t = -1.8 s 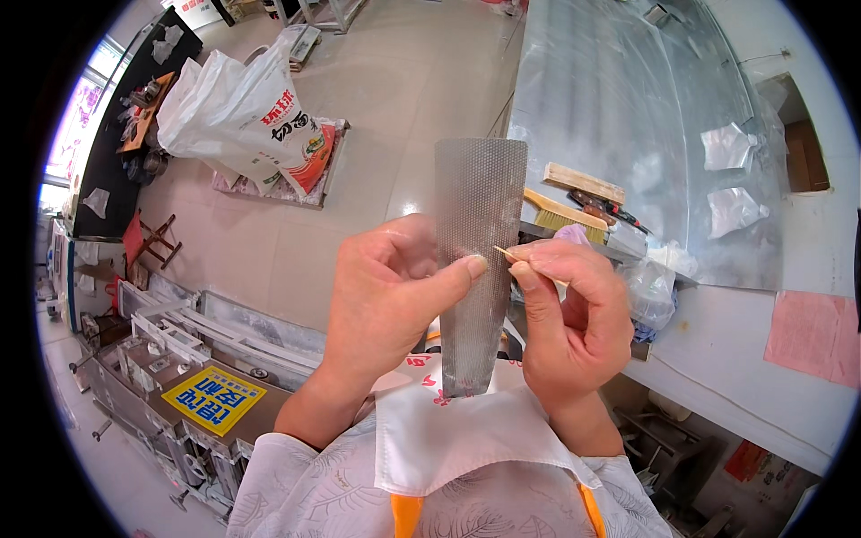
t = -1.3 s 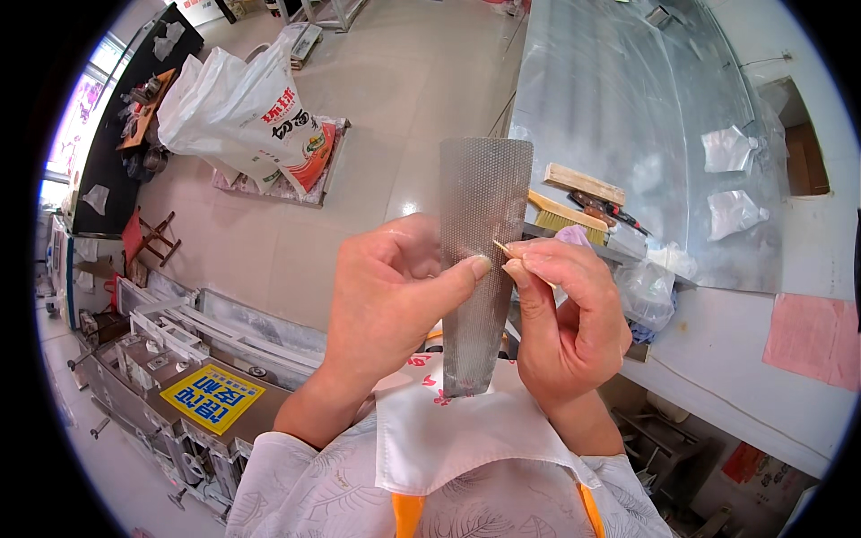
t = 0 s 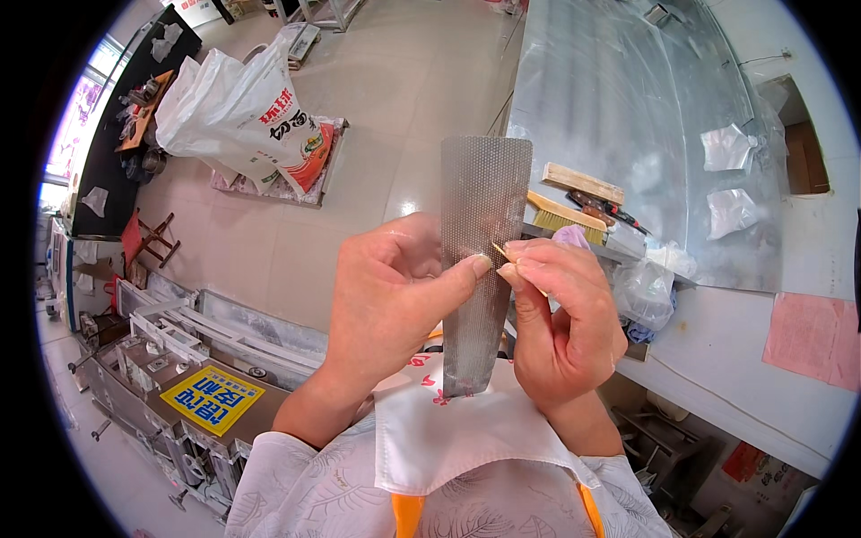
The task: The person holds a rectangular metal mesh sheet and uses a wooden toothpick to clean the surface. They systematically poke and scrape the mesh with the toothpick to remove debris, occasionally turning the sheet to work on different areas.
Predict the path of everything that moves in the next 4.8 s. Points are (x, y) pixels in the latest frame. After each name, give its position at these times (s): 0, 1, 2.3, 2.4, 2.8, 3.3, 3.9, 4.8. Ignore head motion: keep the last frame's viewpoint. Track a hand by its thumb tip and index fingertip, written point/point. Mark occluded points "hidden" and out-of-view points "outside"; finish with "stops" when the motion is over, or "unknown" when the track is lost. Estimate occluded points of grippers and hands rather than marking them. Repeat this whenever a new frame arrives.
left hand: (476, 261)/(457, 269) (459, 274)/(458, 240) stops

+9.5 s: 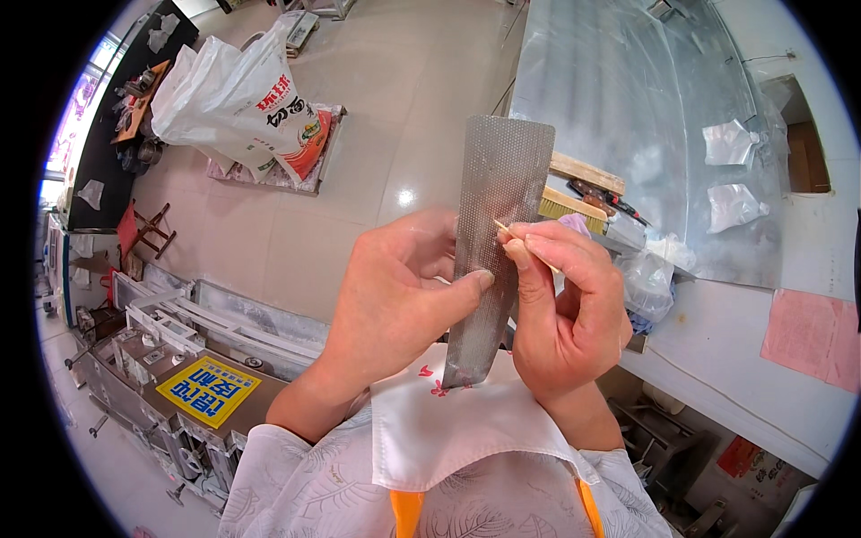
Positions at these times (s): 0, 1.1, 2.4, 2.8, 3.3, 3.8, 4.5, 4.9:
rectangular metal mesh sheet: (494, 239) (497, 232) (503, 234) (503, 236) (502, 239) (501, 234) (505, 227) (507, 226)
wooden toothpick: (510, 231) (510, 222) (514, 216) (520, 218) (519, 221) (519, 213) (528, 208) (531, 199)
left hand: (489, 285)/(491, 239) (495, 275)/(488, 245) (494, 280)/(495, 231) (495, 288)/(497, 238) (489, 286)/(493, 239) (494, 282)/(499, 234) (499, 275)/(504, 226) (503, 276)/(506, 225)
right hand: (505, 251)/(534, 237) (515, 239)/(532, 228) (523, 234)/(541, 221) (525, 239)/(545, 225) (522, 241)/(543, 227) (528, 234)/(545, 217) (533, 225)/(550, 208) (538, 222)/(553, 206)

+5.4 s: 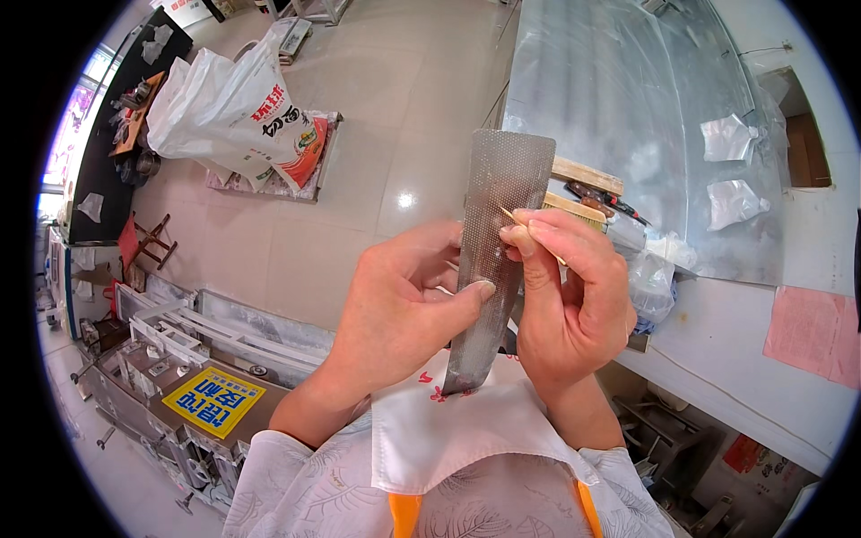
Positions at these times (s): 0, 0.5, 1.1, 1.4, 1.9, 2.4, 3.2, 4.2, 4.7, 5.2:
wooden toothpick: (517, 219) (517, 230) (501, 266) (501, 263) (500, 260) (502, 260) (503, 256) (506, 254) stops
left hand: (489, 297)/(492, 248) (488, 297)/(492, 248) (480, 297)/(479, 263) (481, 300)/(478, 268) (484, 301)/(481, 269) (487, 300)/(484, 268) (490, 298)/(488, 264) (493, 296)/(487, 266) (488, 296)/(487, 233) (484, 294)/(484, 250)
right hand: (518, 241)/(538, 226) (523, 251)/(544, 238) (512, 281)/(527, 270) (506, 278)/(524, 271) (498, 277)/(523, 268) (498, 277)/(523, 265) (514, 269)/(527, 261) (517, 266)/(529, 258) stops

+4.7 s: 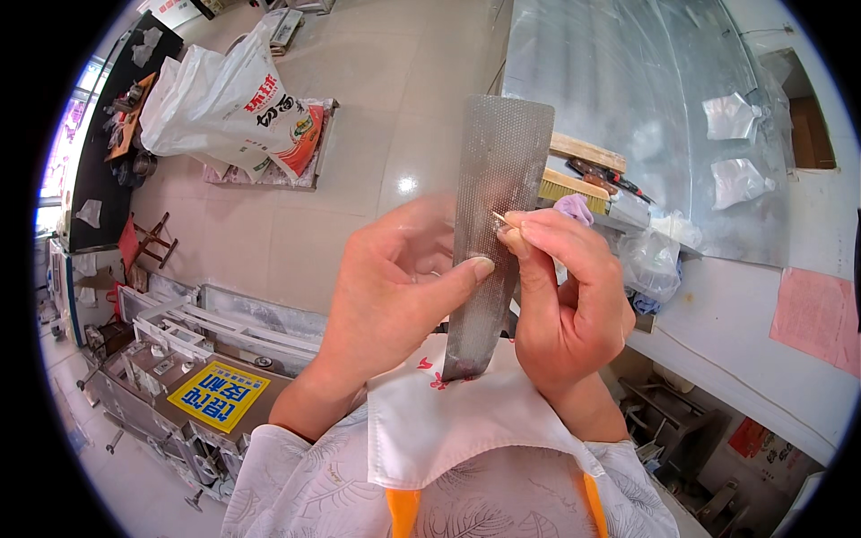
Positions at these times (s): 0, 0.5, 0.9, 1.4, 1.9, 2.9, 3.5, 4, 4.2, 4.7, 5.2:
left hand: (488, 274)/(484, 206) (483, 272)/(482, 225) (484, 272)/(482, 234) (486, 271)/(482, 235) (493, 268)/(482, 234) (491, 273)/(489, 210) (490, 275)/(486, 214) (494, 275)/(488, 211) (495, 275)/(489, 211) (492, 277)/(488, 218) (487, 276)/(482, 227)

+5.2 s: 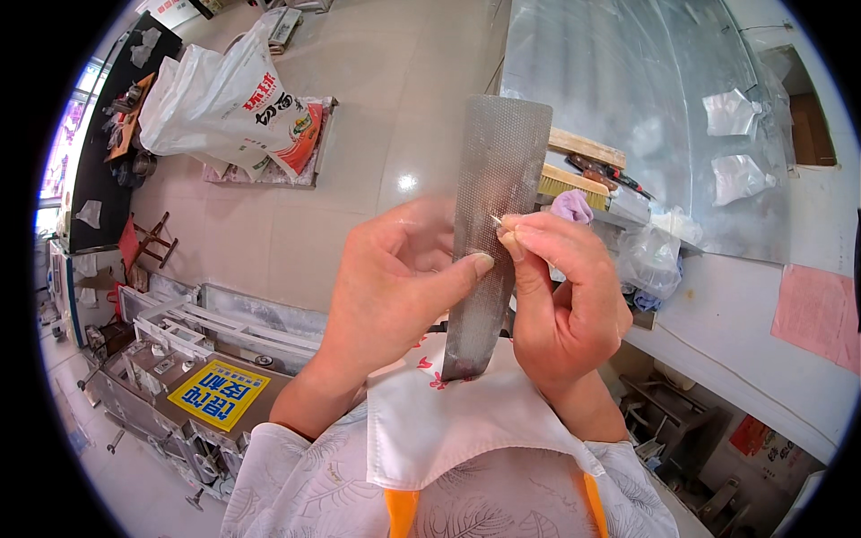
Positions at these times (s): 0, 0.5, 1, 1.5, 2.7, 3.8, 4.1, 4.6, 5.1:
wooden toothpick: (503, 225) (500, 225) (504, 228) (499, 230) (497, 235) (489, 246) stops
left hand: (485, 271)/(479, 221) (486, 266)/(479, 231) (484, 264)/(479, 216) (487, 267)/(481, 227) (481, 261)/(479, 228) (475, 266)/(475, 231) (474, 264)/(473, 235) (486, 268)/(460, 240) (484, 268)/(464, 240)
right hand: (516, 237)/(529, 229) (511, 239)/(522, 232) (513, 241)/(522, 233) (509, 244)/(520, 236) (510, 246)/(517, 240) (503, 258)/(509, 250) (504, 258)/(515, 245) (505, 257)/(515, 251) (504, 256)/(508, 251)

